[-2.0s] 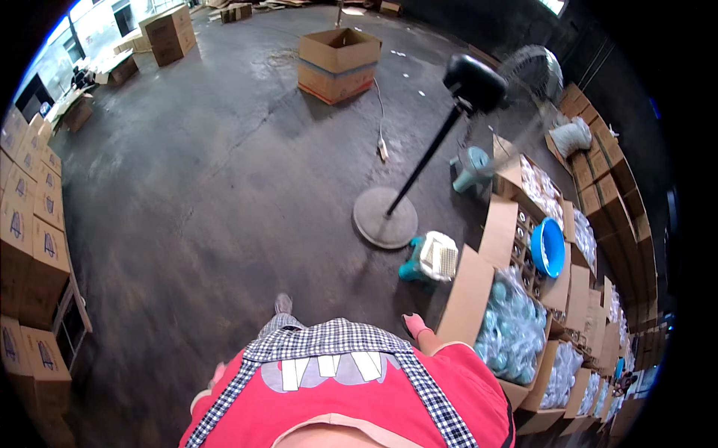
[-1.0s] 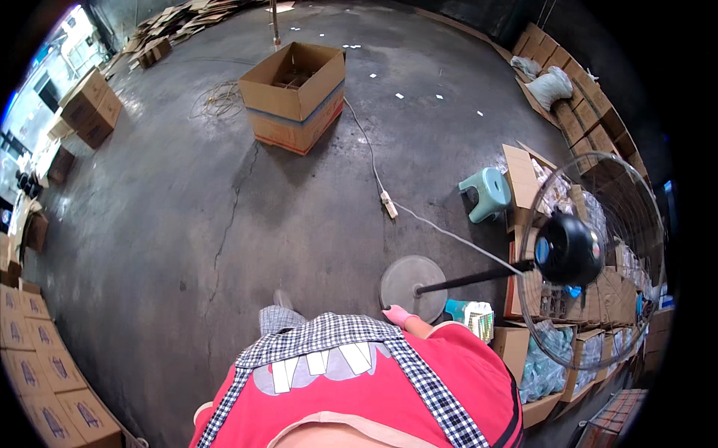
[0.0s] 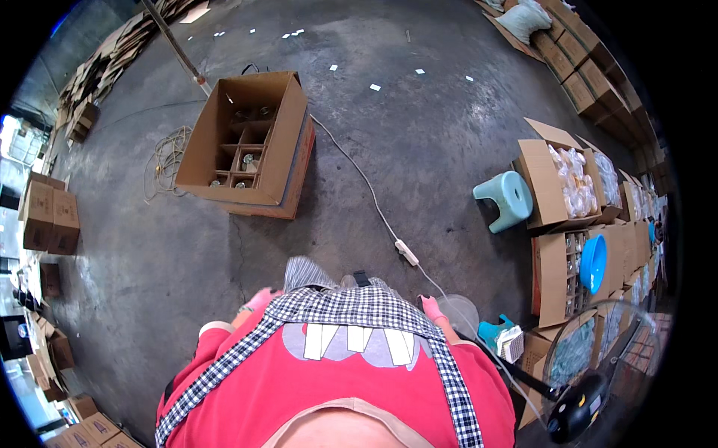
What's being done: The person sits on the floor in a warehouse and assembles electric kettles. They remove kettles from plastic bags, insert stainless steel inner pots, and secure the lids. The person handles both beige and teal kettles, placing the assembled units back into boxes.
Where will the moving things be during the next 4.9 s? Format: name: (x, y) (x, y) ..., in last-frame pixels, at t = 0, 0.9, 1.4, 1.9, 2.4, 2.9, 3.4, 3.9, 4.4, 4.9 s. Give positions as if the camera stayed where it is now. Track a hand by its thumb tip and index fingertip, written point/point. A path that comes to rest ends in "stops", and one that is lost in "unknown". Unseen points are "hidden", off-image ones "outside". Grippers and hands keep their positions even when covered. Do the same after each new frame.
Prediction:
left hand: (279, 288)/(274, 290) (288, 134)/(281, 141) (370, 79)/(361, 80) (477, 101)/(471, 99) (469, 78)/(463, 74) (469, 78)/(463, 75) (518, 152)/(512, 150) (524, 165)/(516, 163) (546, 189)/(541, 194) (544, 185)/(541, 186)
right hand: (419, 295)/(418, 300) (417, 216)/(414, 225) (467, 186)/(464, 193) (608, 85)/(608, 88) (619, 139)/(619, 144) (469, 247)/(464, 249) (501, 254)/(492, 257) (465, 275)/(461, 278) (563, 220)/(557, 222) (556, 256)/(563, 264)

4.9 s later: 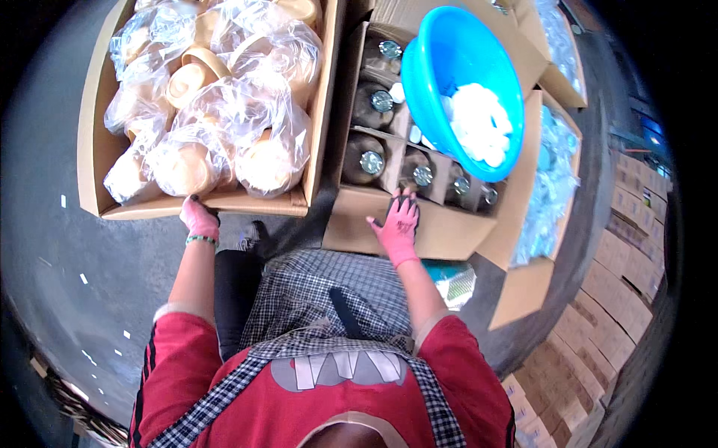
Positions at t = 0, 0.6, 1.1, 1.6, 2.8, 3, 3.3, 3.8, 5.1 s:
cardboard box of beige kettles: (211, 112) (205, 86) (203, 84) (181, 85) (186, 88) stops
left hand: (199, 194)/(201, 191) (182, 166)/(184, 168) (224, 153)/(194, 175) (150, 161)/(139, 168) (309, 240)/(317, 222) (324, 241)/(325, 220) (344, 248)/(342, 236) (366, 243)/(366, 232) (372, 224)/(368, 215)
right hand: (370, 224)/(397, 198) (367, 188)/(393, 169) (355, 243)/(370, 223) (351, 249)/(362, 235) (325, 236)/(333, 227) (321, 254)/(324, 247) (320, 266)/(317, 257) (336, 264)/(334, 260) (340, 235)/(339, 229)

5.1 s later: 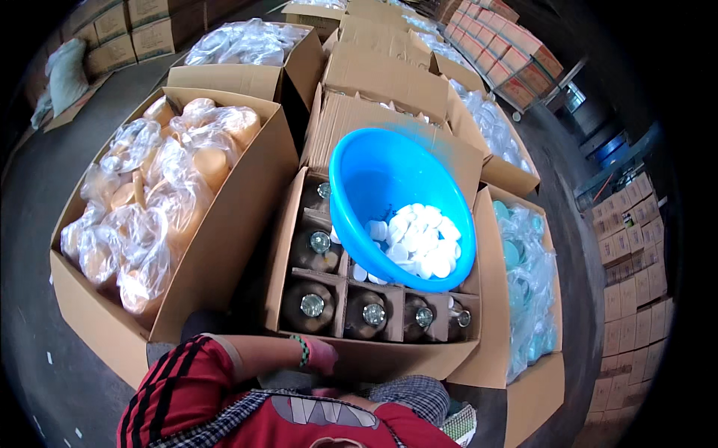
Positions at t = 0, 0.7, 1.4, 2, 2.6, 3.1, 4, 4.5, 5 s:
blue plastic basin of caps: (402, 209) (402, 209) (407, 219) (424, 170) (406, 168) stops
dark gray cloth: hidden (380, 387) (295, 370) stops
small white cap: hidden hidden hidden (372, 247) (372, 247) (315, 277) (308, 295) (311, 304) (311, 304)
small white cap: hidden hidden hidden (374, 272) (374, 272) (378, 269) (364, 307) (360, 306) (374, 311)
small white cap: hidden hidden hidden (358, 269) (358, 269) (358, 269) (358, 269) (350, 264) (323, 231)
left hand: (328, 377)/(324, 368) (319, 373)/(318, 360) (316, 218)/(333, 235) (370, 165)/(362, 158) (385, 217)/(388, 194) (318, 285)/(319, 261) (316, 316)/(311, 291) (364, 275)/(349, 261) (325, 244)/(324, 219)
right hand: (300, 393)/(302, 387) (361, 380)/(352, 363) (294, 346)/(304, 342) (287, 348)/(296, 333) (294, 346)/(305, 331) (377, 273)/(385, 273) (361, 311)/(372, 301) (349, 303)/(358, 297) (388, 267)/(399, 259)

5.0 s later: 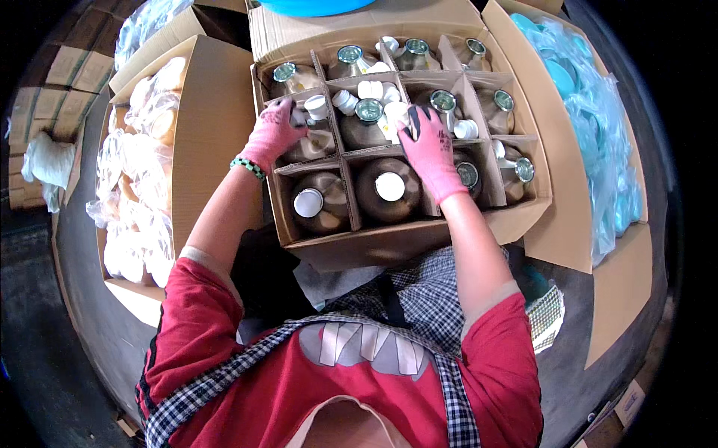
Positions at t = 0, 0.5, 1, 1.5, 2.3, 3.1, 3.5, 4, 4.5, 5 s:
small white cap: (396, 113) (395, 106) (456, 172) (456, 172) (468, 175) stops
small white cap: (316, 106) (316, 106) (317, 104) (313, 92) (289, 69) stops
small white cap: (466, 129) (466, 129) (466, 129) (466, 129) (466, 129) (543, 164) (529, 189) (530, 190) (523, 168) (519, 163)
small white cap: (344, 102) (344, 102) (344, 102) (344, 102) (344, 102) (344, 102) (346, 91) (365, 77) (369, 106) (365, 109)
left hand: (311, 129)/(298, 103) (320, 132)/(303, 116) (320, 113)/(307, 100) (317, 96)/(307, 83) (300, 78)/(288, 53) (337, 108)/(348, 95) (342, 102)/(339, 80) (375, 87)/(357, 72) (383, 134)/(377, 102) (384, 121)/(375, 104)
right hand: (394, 126)/(407, 111) (398, 115)/(407, 99) (447, 178)/(460, 153) (451, 166)/(465, 165) (464, 157)/(483, 147) (532, 169)/(545, 159) (534, 196)/(540, 180) (533, 197)/(539, 187) (520, 172)/(531, 159) (506, 158)/(518, 156)

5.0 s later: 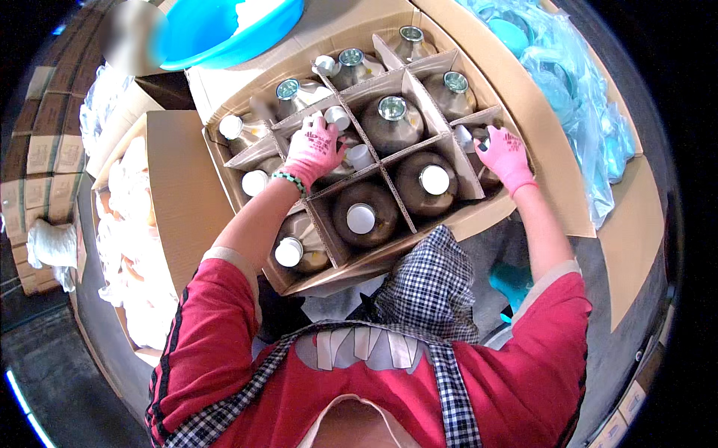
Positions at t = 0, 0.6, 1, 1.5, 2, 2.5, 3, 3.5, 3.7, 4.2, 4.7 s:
small white cap: hidden (317, 108) (288, 107) (285, 84) (286, 85) (293, 82) (287, 87) (289, 80) stops
small white cap: (462, 137) (469, 136) (473, 136) (486, 128) (490, 127) (460, 80) (456, 80) stops
small white cap: (337, 118) (337, 118) (337, 118) (337, 118) (337, 118) (337, 118) (337, 118) (340, 114) (338, 115) (353, 90) (388, 101)
left hand: (343, 145)/(329, 131) (316, 125)/(319, 115) (298, 121)/(285, 95) (299, 87)/(276, 76) (306, 95)/(285, 76) (315, 95)/(290, 76) (311, 86)/(296, 63) (347, 132)/(339, 113) (342, 129)/(331, 115) (363, 107)/(344, 70) (400, 118)/(392, 96)
right hand: (479, 142)/(491, 135) (478, 151)/(475, 131) (480, 147)/(475, 131) (483, 139)/(499, 118) (487, 137)/(502, 120) (460, 90)/(467, 69) (442, 80)/(459, 75) (441, 81)/(465, 73) (472, 101)/(499, 84) (516, 142)/(522, 147) (514, 142)/(518, 147)

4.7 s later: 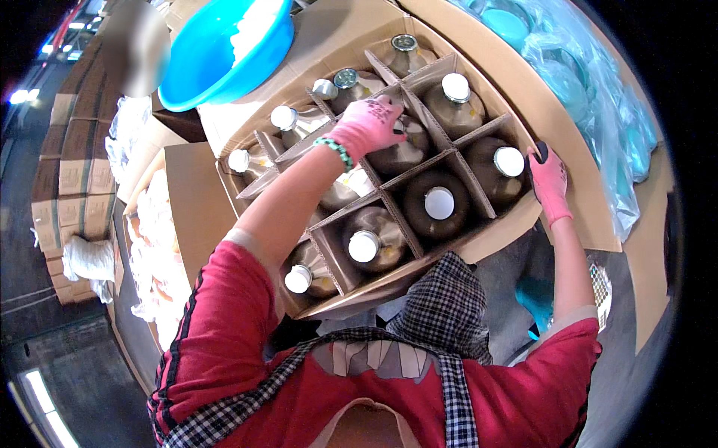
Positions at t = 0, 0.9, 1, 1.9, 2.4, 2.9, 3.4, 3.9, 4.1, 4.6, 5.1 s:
small white cap: (359, 181) (357, 181) (356, 182) (337, 78) stops
small white cap: (324, 88) (324, 88) (324, 88) hidden hidden (321, 89) (316, 83) (359, 25) (393, 37) (400, 39) (393, 40)
left hand: (403, 137)/(393, 113) (364, 183)/(351, 171) (366, 192)/(353, 178) (358, 82)/(332, 68) (365, 83)/(346, 78) (320, 97)/(317, 89) (324, 88)/(321, 84) (374, 32)/(348, 20) (412, 43)/(389, 28) (422, 43)/(404, 40) (298, 96)/(296, 110)

